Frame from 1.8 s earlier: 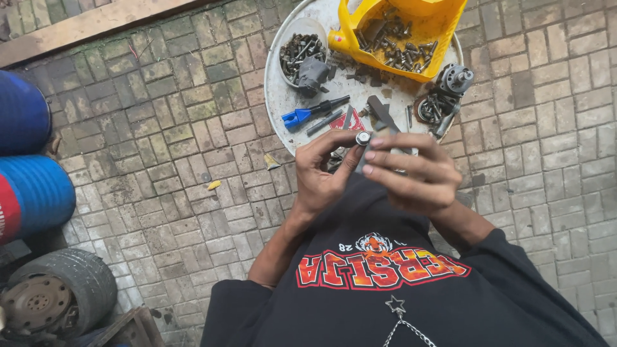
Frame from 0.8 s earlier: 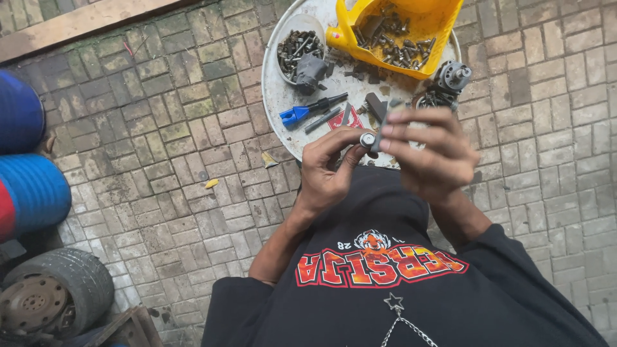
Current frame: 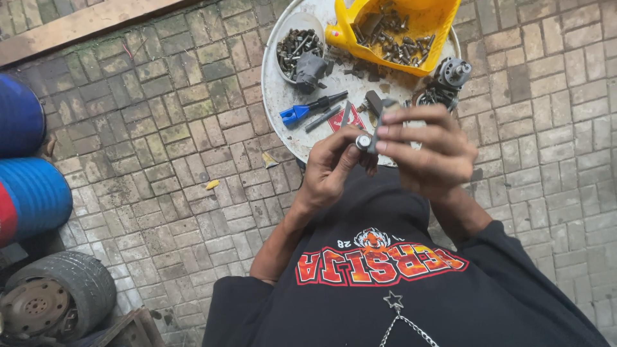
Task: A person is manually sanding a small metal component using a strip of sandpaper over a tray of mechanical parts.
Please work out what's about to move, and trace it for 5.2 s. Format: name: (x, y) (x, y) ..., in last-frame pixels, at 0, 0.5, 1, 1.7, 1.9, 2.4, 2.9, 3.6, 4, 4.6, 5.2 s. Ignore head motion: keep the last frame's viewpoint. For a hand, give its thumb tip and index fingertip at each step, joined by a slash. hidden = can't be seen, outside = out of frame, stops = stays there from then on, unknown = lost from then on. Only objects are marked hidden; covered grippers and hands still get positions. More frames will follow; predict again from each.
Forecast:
silver hex-head bolt: (363, 142) (359, 140) (359, 136) (353, 137) (355, 135) (354, 130) (350, 132) (355, 128) (357, 133) stops
folded gray sandpaper strip: (380, 128) (375, 125) (372, 133) (361, 143) (367, 125) (365, 121) (361, 131) (363, 133) (365, 137) (368, 140) (375, 134)
left hand: (357, 146)/(378, 149) (359, 143)/(375, 140) (363, 144)/(361, 137) (361, 140)/(344, 147) (364, 138)/(346, 144) (363, 134)/(343, 144) (356, 135)/(338, 150) (361, 143)/(351, 136) (362, 146)/(350, 135) stops
right hand: (383, 154)/(371, 147) (377, 142)/(368, 141) (379, 147)/(366, 151) (366, 153)/(355, 160) (370, 132)/(363, 141) (370, 124)/(362, 134) (362, 132)/(356, 139) (363, 138)/(362, 145) (365, 142)/(366, 145) (368, 146)/(371, 151) (373, 132)/(378, 138)

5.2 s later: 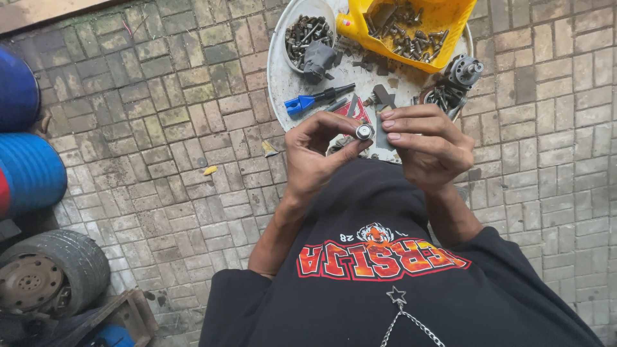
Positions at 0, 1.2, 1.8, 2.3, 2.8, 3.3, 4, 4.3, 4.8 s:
folded gray sandpaper strip: (383, 130) (376, 137) (376, 145) (378, 147) (379, 147) (377, 131) (378, 122) (372, 126) (375, 129)
left hand: (370, 145)/(357, 131) (368, 141)/(358, 128) (369, 141)/(360, 128) (372, 144)/(362, 129) (373, 142)/(362, 131) (371, 142)/(360, 128) (365, 137)/(356, 127) (364, 133)/(353, 124) (367, 139)/(355, 132)
right hand: (381, 128)/(385, 135) (372, 145)/(375, 145) (373, 152)/(376, 155) (375, 146)/(379, 152) (377, 147)/(381, 153) (376, 136)/(380, 141) (375, 128)/(379, 133) (370, 130)/(373, 135) (376, 134)/(377, 137)

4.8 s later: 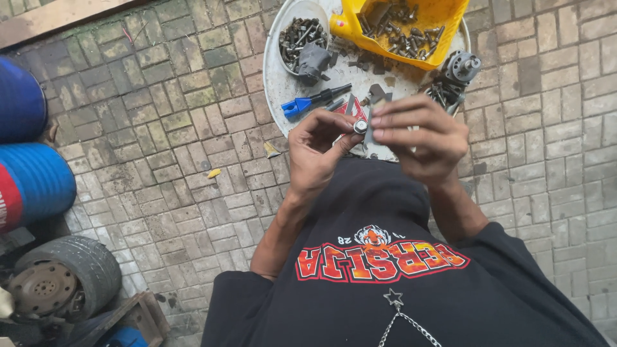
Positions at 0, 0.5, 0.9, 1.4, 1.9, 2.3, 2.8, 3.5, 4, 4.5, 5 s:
folded gray sandpaper strip: (370, 127) (374, 128) (366, 141) (366, 154) (392, 122) (379, 127) (378, 132) (404, 124) (388, 123) stops
left hand: (363, 137)/(351, 130) (366, 135)/(352, 127) (360, 132)/(347, 120) (360, 134)/(347, 121) (370, 135)/(355, 118) (370, 139)/(359, 121) (369, 136)/(359, 122) (366, 132)/(358, 110) (363, 135)/(357, 111) (366, 137)/(360, 111) (372, 143)/(362, 116)
right hand: (371, 132)/(372, 136) (381, 128)/(378, 134) (371, 144)/(367, 154) (371, 161)/(365, 170) (384, 135)/(394, 127) (374, 134)/(379, 138) (374, 138)/(376, 146) (394, 137)/(408, 127) (378, 139)/(392, 123) (381, 138)/(393, 125) (381, 139)/(392, 130)

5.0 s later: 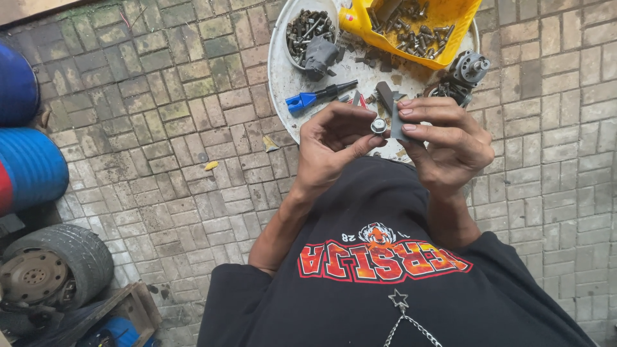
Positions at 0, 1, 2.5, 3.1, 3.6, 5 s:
silver hex-head bolt: (378, 126) (365, 122) (366, 134) (367, 134) (365, 134) (372, 134)
folded gray sandpaper strip: (399, 120) (398, 122) (387, 132) (387, 141) (386, 128) (416, 125)
left hand: (381, 141)/(372, 114) (369, 126)/(369, 112) (374, 135)/(377, 131) (376, 137)/(378, 133) (376, 135)/(377, 132) (375, 142)/(376, 130)
right hand: (391, 138)/(404, 129) (391, 135)/(401, 126) (387, 138)/(386, 149) (388, 148)/(387, 156) (387, 134)/(387, 145) (415, 139)/(424, 139)

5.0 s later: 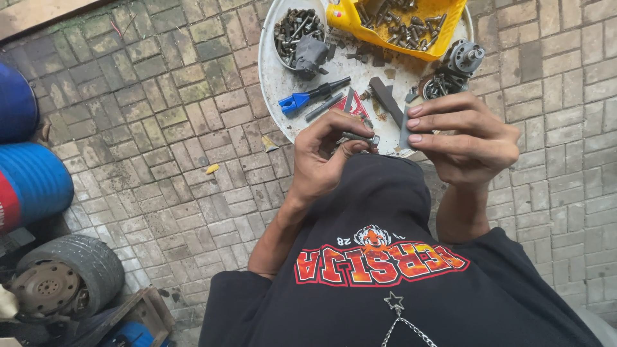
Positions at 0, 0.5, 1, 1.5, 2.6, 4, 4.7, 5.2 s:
silver hex-head bolt: (362, 138) (361, 138) (363, 133) (370, 125) (365, 125) (356, 132) (352, 134) (346, 134)
folded gray sandpaper strip: (406, 126) (399, 119) (389, 117) (392, 120) (384, 126) (386, 125) (376, 132) (365, 147)
left hand: (365, 145)/(365, 133) (364, 146)/(364, 133) (370, 142)/(365, 124) (370, 133)/(366, 117) (358, 124)/(361, 117) (359, 135)/(364, 123) (358, 137)/(361, 127) (354, 137)/(358, 132)
right hand: (406, 140)/(414, 141) (397, 123)/(406, 126) (390, 123)/(398, 115) (390, 125)/(398, 127) (383, 130)/(394, 128) (386, 131)/(389, 138) (378, 138)/(379, 146) (366, 153)/(365, 165)

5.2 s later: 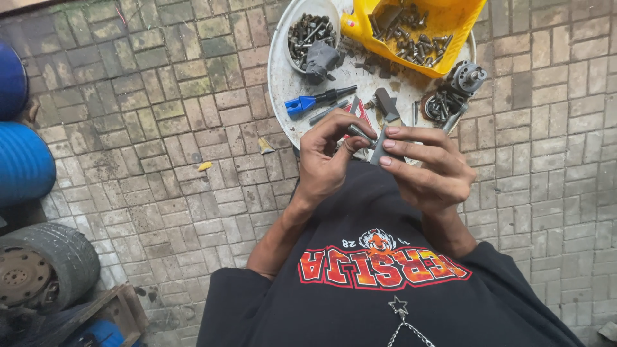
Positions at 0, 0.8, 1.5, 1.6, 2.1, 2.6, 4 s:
folded gray sandpaper strip: (380, 147) (384, 146) (411, 139) (404, 144) (393, 130) (399, 136) (377, 161)
right hand: (380, 153)/(378, 165) (387, 153)/(380, 163) (415, 133)/(439, 117) (417, 134)/(446, 125) (397, 156)/(407, 111) (411, 164)/(404, 117) (377, 151)/(378, 153)

